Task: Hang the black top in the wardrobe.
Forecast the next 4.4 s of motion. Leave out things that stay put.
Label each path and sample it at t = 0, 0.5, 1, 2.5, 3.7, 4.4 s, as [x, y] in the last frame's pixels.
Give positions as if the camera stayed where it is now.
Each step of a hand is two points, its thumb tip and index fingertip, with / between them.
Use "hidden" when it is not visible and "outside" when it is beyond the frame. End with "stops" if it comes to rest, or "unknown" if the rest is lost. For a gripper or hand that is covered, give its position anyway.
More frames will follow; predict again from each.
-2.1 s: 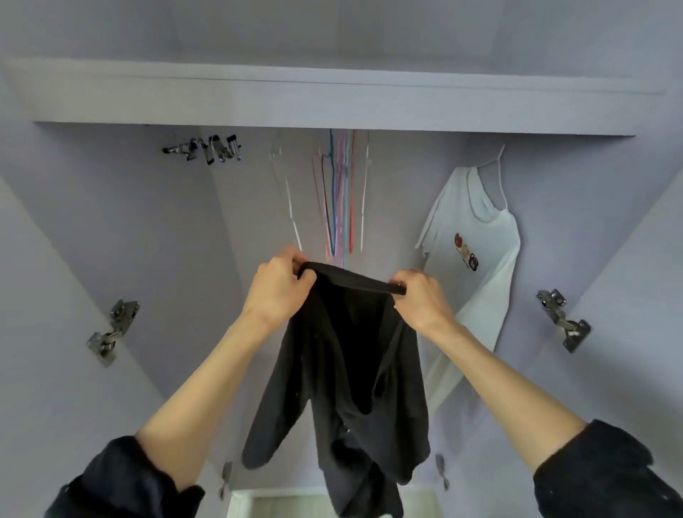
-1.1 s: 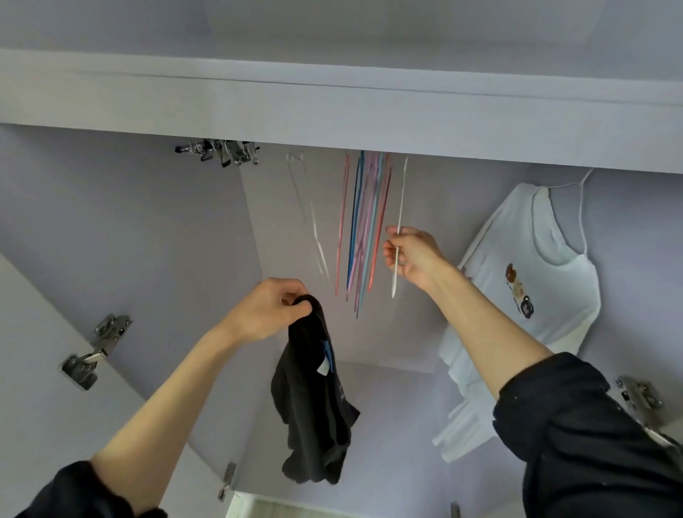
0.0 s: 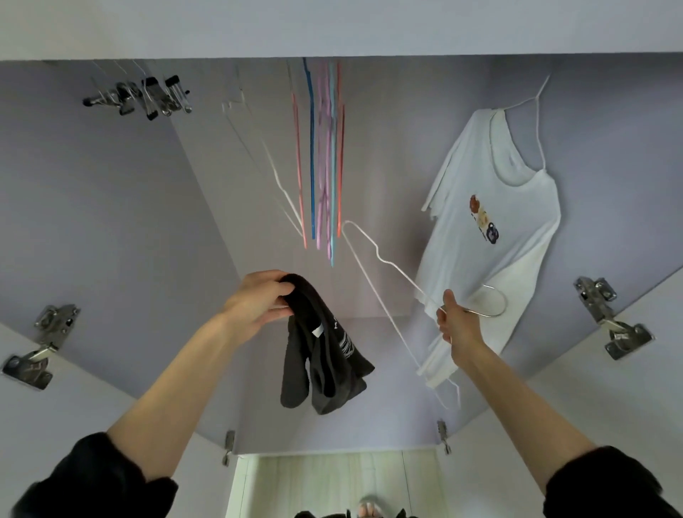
black top with small white logo and blue label: [322, 350] [316, 395] [322, 374] [339, 380] [417, 406] [468, 295]
white wire hanger: [411, 299] [461, 286] [357, 316] [360, 288] [404, 316] [518, 153]
left hand: [288, 292]/[303, 284] [322, 300]/[327, 306] [303, 272]/[314, 277] [283, 300]/[289, 295] [327, 312]/[332, 313] [395, 152]/[461, 64]
right hand: [443, 293]/[448, 316] [459, 280]/[471, 323] [392, 303]/[406, 329] [384, 279]/[383, 280] [472, 326]/[480, 337] [516, 209]/[516, 215]

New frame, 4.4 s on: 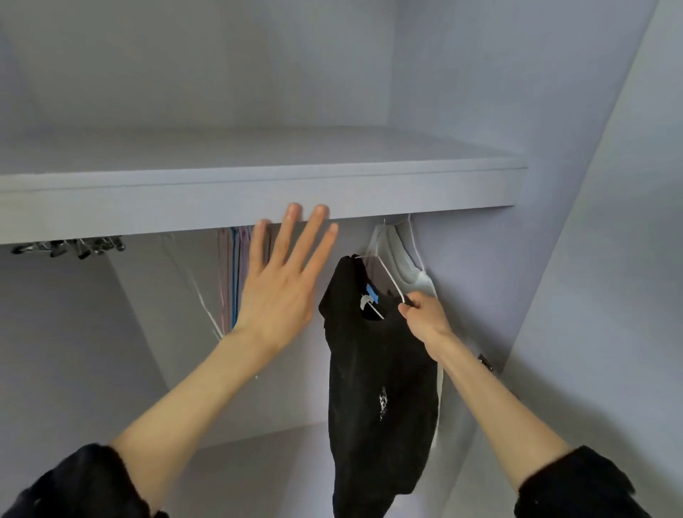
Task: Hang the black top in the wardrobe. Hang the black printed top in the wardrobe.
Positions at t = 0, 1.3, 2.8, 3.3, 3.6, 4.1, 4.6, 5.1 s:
black top with small white logo and blue label: [379, 385] [397, 342] hidden hidden hidden hidden hidden hidden
white wire hanger: [382, 269] [411, 240] hidden hidden hidden hidden hidden hidden
left hand: [288, 279]/[321, 222] [344, 332]/[358, 285] unknown
right hand: [403, 304]/[401, 311] [446, 324]/[448, 307] unknown

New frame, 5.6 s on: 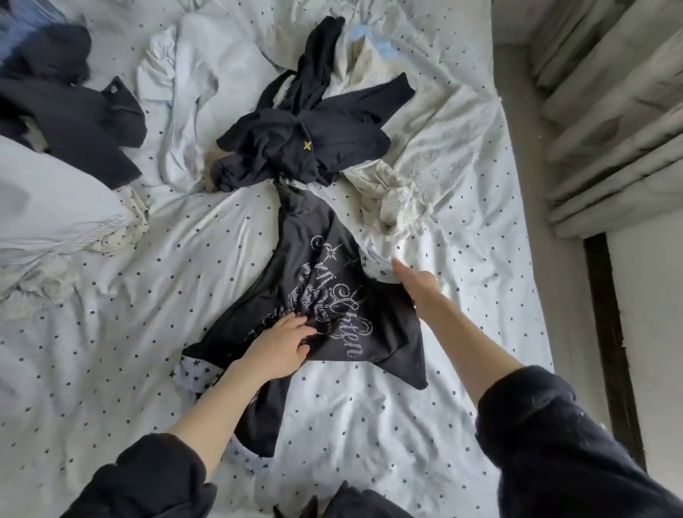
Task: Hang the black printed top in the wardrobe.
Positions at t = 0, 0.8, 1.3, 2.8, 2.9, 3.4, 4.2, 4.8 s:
black printed top with star-patterned trim: [315, 304] [174, 392] hidden hidden hidden hidden hidden hidden
left hand: [307, 340]/[316, 322] outside unknown
right hand: [391, 261]/[398, 279] outside unknown

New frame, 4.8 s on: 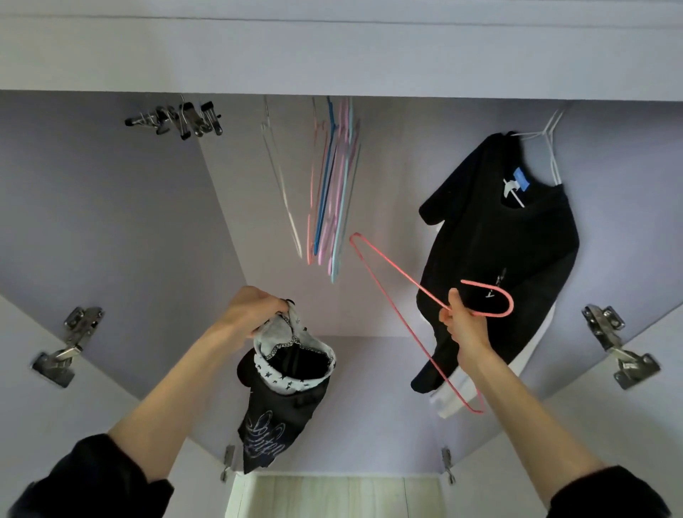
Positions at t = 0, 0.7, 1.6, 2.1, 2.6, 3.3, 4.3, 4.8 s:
black printed top with star-patterned trim: [280, 395] [335, 413] [347, 408] [352, 396] [338, 384] [351, 375] [363, 384] [429, 399]
coral red hanger: [422, 310] [406, 306] [367, 330] [365, 318] [351, 296] [364, 290] [360, 296] [421, 328]
left hand: [283, 311]/[277, 309] [331, 328]/[332, 332] [307, 322]/[304, 326] [299, 315]/[307, 317] [276, 304]/[287, 302] [290, 295]/[301, 293] [318, 290]/[328, 287] [351, 325]/[360, 313]
right hand: [449, 290]/[442, 313] [429, 307]/[454, 345] [373, 301]/[391, 338] [357, 297]/[366, 322] [423, 310]/[418, 305] [424, 299]/[423, 280] [437, 307]/[434, 292] [485, 347]/[485, 350]

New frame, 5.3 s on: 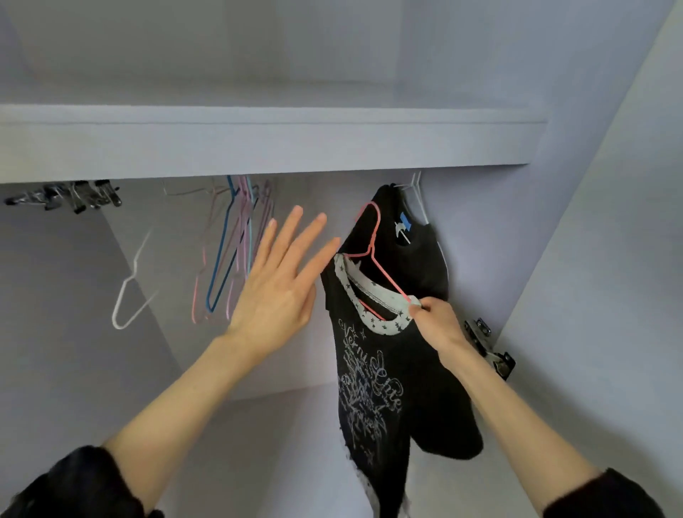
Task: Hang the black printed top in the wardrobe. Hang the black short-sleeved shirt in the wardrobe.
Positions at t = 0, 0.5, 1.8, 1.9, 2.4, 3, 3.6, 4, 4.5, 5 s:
black printed top with star-patterned trim: [384, 379] [347, 275] [383, 279] stops
coral red hanger: [376, 272] [371, 199] [408, 193] stops
left hand: [298, 270]/[327, 234] [289, 215]/[316, 155] outside/[476, 500] outside unknown
right hand: [412, 304]/[407, 314] [387, 228]/[378, 226] outside outside unknown

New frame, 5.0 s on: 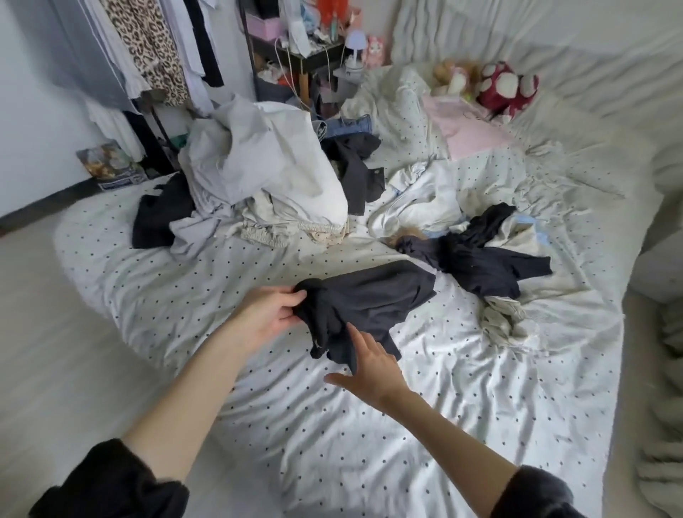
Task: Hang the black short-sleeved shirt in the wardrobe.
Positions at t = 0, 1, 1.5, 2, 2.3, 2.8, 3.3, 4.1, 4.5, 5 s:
black short-sleeved shirt with gold print: [357, 304] outside outside hidden hidden hidden hidden hidden hidden hidden
left hand: [307, 298]/[310, 291] outside unknown
right hand: [323, 373]/[347, 320] outside unknown

